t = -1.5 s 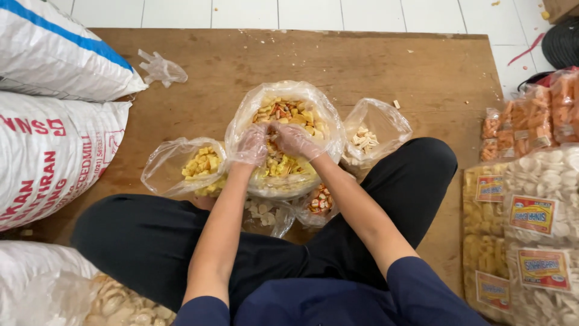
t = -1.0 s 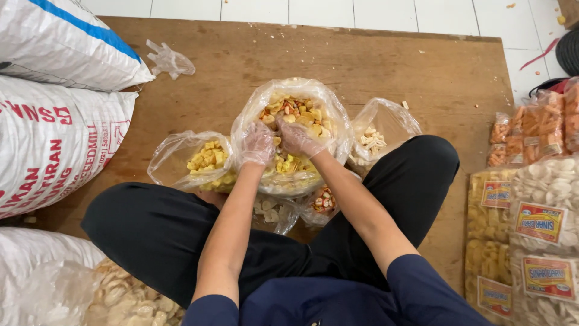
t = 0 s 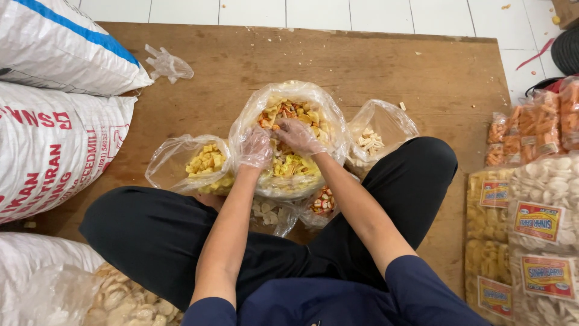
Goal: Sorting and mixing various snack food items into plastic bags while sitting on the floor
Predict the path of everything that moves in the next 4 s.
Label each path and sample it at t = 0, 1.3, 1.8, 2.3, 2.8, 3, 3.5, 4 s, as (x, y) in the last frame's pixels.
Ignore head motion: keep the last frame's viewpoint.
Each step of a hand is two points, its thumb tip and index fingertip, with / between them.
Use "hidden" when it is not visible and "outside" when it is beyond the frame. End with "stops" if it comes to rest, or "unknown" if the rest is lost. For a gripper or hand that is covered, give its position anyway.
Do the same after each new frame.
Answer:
left hand: (268, 143)/(257, 127) (271, 127)/(270, 119) (286, 138)/(276, 136) (285, 137)/(285, 134) (283, 135)/(285, 128) (281, 132)/(283, 125) (287, 132)/(291, 124) (285, 127)/(290, 121)
right hand: (271, 134)/(270, 131) (298, 115)/(294, 115) (296, 117)/(292, 119) (288, 118)/(285, 118) (295, 114)/(290, 115) (286, 120)/(283, 117) (289, 121)/(292, 114) (290, 122)/(291, 114)

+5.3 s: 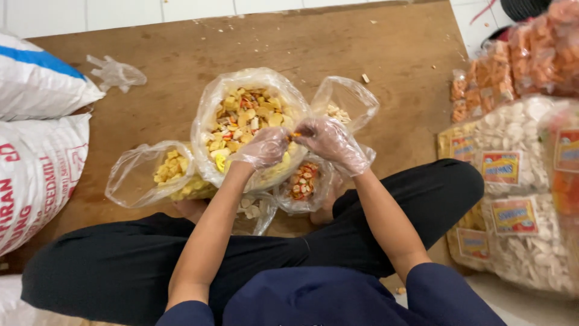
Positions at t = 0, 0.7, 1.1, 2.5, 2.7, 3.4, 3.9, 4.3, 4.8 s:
handful of orange and white crackers: (293, 136) (310, 165) (311, 164) hidden hidden hidden hidden hidden hidden
left hand: (283, 137)/(290, 139) (321, 182)/(321, 187) (319, 181)/(321, 184) (227, 133)/(226, 136) (229, 133)/(228, 135) (226, 142)/(227, 140) (227, 139)/(230, 136) (227, 129)/(232, 125) (226, 124)/(230, 122)
right hand: (294, 140)/(296, 133) (312, 171)/(315, 170) (316, 171)/(317, 169) (257, 122)/(253, 123) (257, 130)/(249, 127) (253, 126)/(256, 127) (248, 132)/(246, 128) (251, 124)/(242, 121) (251, 118)/(248, 116)

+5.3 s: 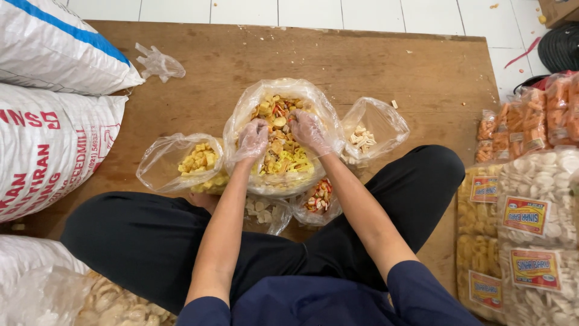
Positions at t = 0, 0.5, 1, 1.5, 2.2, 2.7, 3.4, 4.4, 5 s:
left hand: (269, 131)/(271, 128) (264, 128)/(266, 134) (262, 128)/(264, 130) (261, 133)/(264, 132) (276, 128)/(278, 117) (274, 128)/(276, 129) (275, 130)/(278, 124) (275, 121)/(277, 116) (276, 122)/(279, 119)
right hand: (288, 124)/(285, 121) (281, 120)/(280, 117) (275, 126)/(273, 121) (281, 118)/(276, 114) (280, 121)/(276, 119) (278, 124)/(278, 123) (274, 122)/(276, 121) (278, 122)/(274, 115) (279, 125)/(275, 115)

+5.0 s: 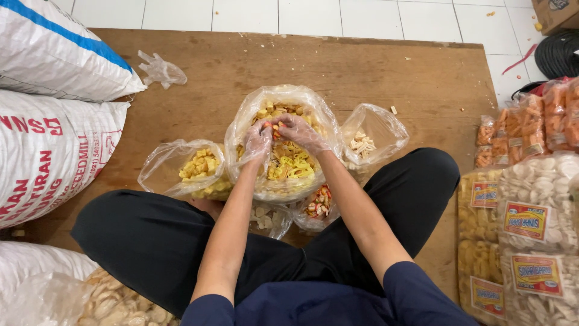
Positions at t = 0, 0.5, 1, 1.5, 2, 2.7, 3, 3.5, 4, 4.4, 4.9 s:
handful of orange and white crackers: (274, 129) (282, 128) (305, 132) (331, 140) (345, 164) (343, 188) (338, 199) hidden hidden hidden hidden
left hand: (272, 127)/(276, 124) (280, 129)/(281, 126) (302, 132)/(303, 130) (326, 139)/(329, 141) (338, 170)/(344, 167) (336, 193)/(332, 194) (338, 192)/(334, 192) (325, 165)/(321, 166) (273, 150)/(274, 153) (273, 147)/(274, 146) (273, 148)/(275, 143)
right hand: (275, 130)/(271, 121) (286, 133)/(280, 124) (308, 141)/(303, 127) (329, 148)/(325, 132) (344, 172)/(342, 164) (345, 192)/(348, 186) (345, 189)/(349, 184) (328, 162)/(327, 158) (300, 146)/(295, 140) (286, 136)/(282, 134) (295, 133)/(294, 130)

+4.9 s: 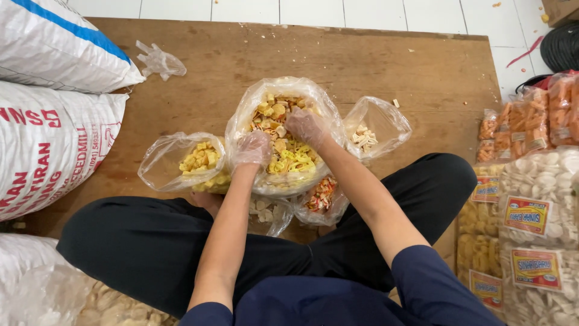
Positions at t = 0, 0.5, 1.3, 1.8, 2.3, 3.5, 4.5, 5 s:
left hand: (273, 140)/(275, 134) (272, 139)/(275, 130) (287, 140)/(288, 132) (280, 137)/(275, 138) (276, 142)/(272, 145) (239, 208)/(233, 204) (264, 156)/(264, 157) (267, 149)/(269, 146)
right hand: (295, 124)/(294, 121) (292, 122)/(293, 124) (294, 126)/(296, 125) (294, 131)/(298, 132) (286, 143)/(287, 140) (249, 212)/(252, 205) (295, 140)/(291, 134) (273, 143)/(273, 139)

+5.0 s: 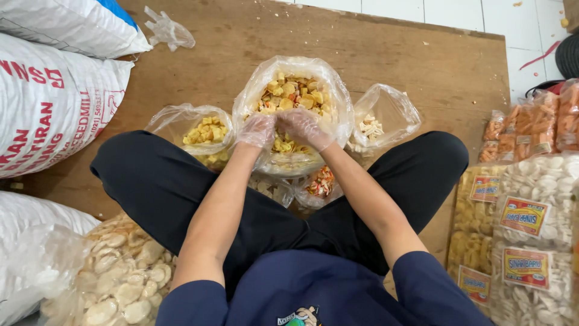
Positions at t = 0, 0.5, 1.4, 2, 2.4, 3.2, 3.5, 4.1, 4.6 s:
handful of white cracker pieces: hidden hidden (292, 118) (293, 120) (317, 117) (412, 110) (414, 110) hidden hidden
left hand: (271, 128)/(273, 125) (208, 132)/(212, 135) (268, 130)/(269, 138) (274, 135)/(273, 133) (308, 124)/(306, 124) (396, 115)/(391, 118) (404, 112)/(396, 116) (362, 103)/(356, 105) (293, 126)/(295, 127)
right hand: (277, 124)/(277, 119) (272, 126)/(276, 120) (290, 126)/(290, 121) (294, 126)/(293, 121) (320, 122)/(324, 116) (416, 112)/(420, 109) (419, 109)/(422, 108) (386, 108)/(389, 105) (325, 127)/(326, 126)

